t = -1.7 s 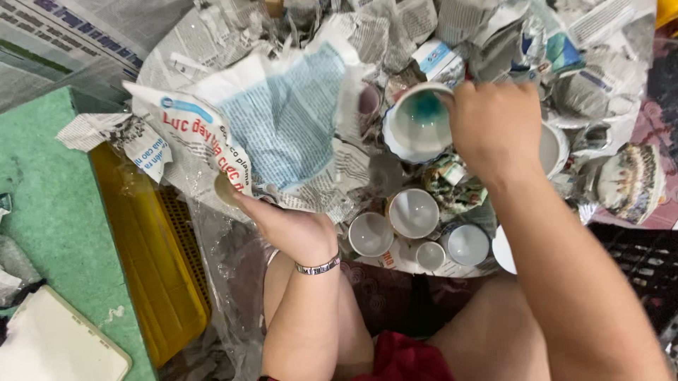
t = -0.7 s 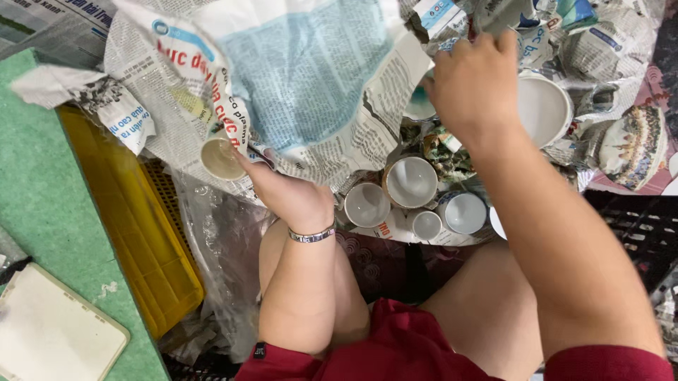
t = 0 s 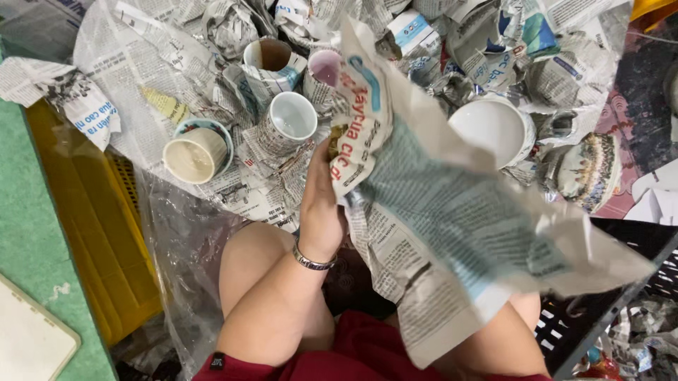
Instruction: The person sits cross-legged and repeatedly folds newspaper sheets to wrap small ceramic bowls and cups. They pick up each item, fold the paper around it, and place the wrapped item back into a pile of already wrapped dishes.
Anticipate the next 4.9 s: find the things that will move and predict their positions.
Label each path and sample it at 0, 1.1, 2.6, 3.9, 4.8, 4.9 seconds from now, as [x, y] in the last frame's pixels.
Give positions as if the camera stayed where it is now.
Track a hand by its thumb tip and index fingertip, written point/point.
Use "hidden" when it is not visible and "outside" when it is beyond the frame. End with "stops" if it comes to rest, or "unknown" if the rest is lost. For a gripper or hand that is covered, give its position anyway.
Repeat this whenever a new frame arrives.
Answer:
newspaper sheet with red headline and blue panel: [456, 212] [465, 178] [468, 151] [400, 212] [409, 244] [402, 225]
left hand: [328, 167]/[338, 135] [366, 213]/[369, 136] [394, 210]/[390, 185] [339, 169]/[343, 167] [368, 206]/[374, 192] [360, 199]/[366, 175]
right hand: [427, 211]/[423, 204] [509, 176]/[512, 151] [496, 169]/[498, 154] [442, 204]/[436, 204] [456, 217]/[448, 219] [455, 212]/[446, 214]

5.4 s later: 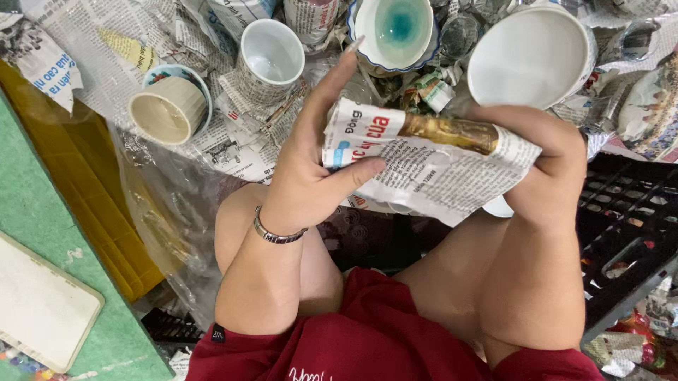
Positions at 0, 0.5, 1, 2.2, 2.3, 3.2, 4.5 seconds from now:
newspaper sheet with red headline and blue panel: [429, 159] [454, 161] [437, 212] [422, 158] [423, 160] [454, 163] [424, 129]
left hand: [383, 165]/[349, 68] [380, 179]/[385, 145] [390, 199]/[400, 166] [385, 162]/[380, 133] [385, 159]/[380, 143] [394, 160]/[390, 162] [400, 156]/[402, 136]
right hand: [479, 144]/[492, 113] [545, 134]/[546, 119] [489, 219]/[464, 223] [425, 202]/[416, 159] [429, 205]/[418, 163] [498, 186]/[482, 157] [433, 169]/[431, 132]

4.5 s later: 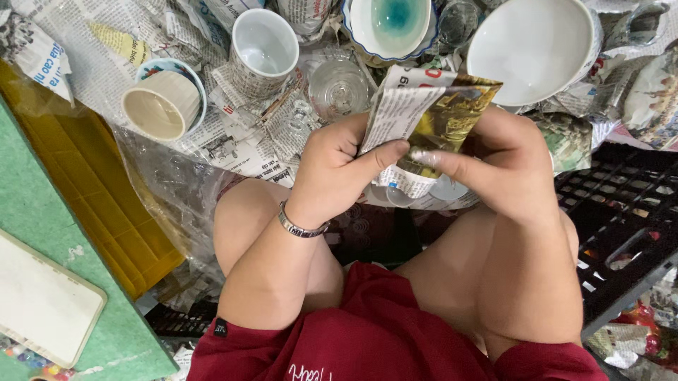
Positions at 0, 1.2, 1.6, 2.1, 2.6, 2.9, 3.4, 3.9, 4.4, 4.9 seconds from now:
newspaper sheet with red headline and blue panel: [426, 122] [403, 118] [453, 147] [402, 135] [287, 69] [286, 71] [289, 81] [262, 90] [295, 204] [285, 169]
small clear glass: [298, 114] [298, 114] [298, 114] [298, 114] [298, 114] [298, 114] [298, 114] [298, 114] [268, 143] [272, 125]
left hand: [400, 150]/[402, 129] [387, 136]/[375, 112] [441, 176]/[426, 159] [371, 138]/[364, 144] [236, 85]/[257, 70] [239, 81]/[263, 72] [239, 85]/[256, 66] [200, 97]/[224, 80] [251, 176]/[264, 167] [253, 161]/[266, 159]
right hand: [435, 163]/[433, 125] [497, 132]/[460, 79] [499, 109]/[485, 126] [468, 178]/[464, 166] [370, 340]/[365, 310] [354, 353]/[346, 323] [339, 356]/[327, 328] [332, 373]/[314, 348] [305, 141]/[305, 131] [310, 129]/[317, 129]

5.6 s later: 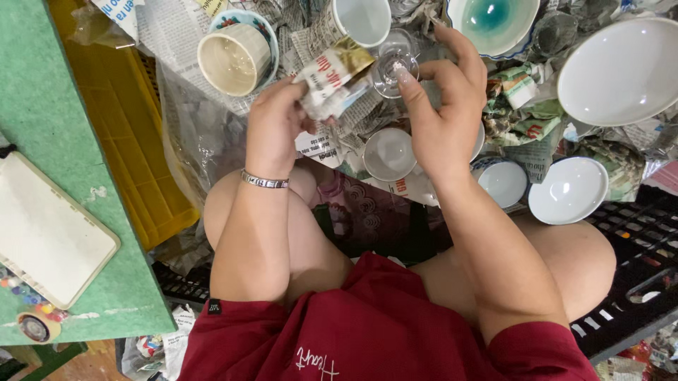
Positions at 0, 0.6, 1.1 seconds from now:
newspaper sheet with red headline and blue panel: [335, 77] [351, 87] [357, 99]
small clear glass: [394, 64] [377, 85] hidden
left hand: [301, 84]/[314, 85] [340, 89]/[329, 102] [343, 83]/[322, 108]
right hand: [402, 81]/[417, 79] [382, 99]/[394, 93] [377, 114]/[392, 97]

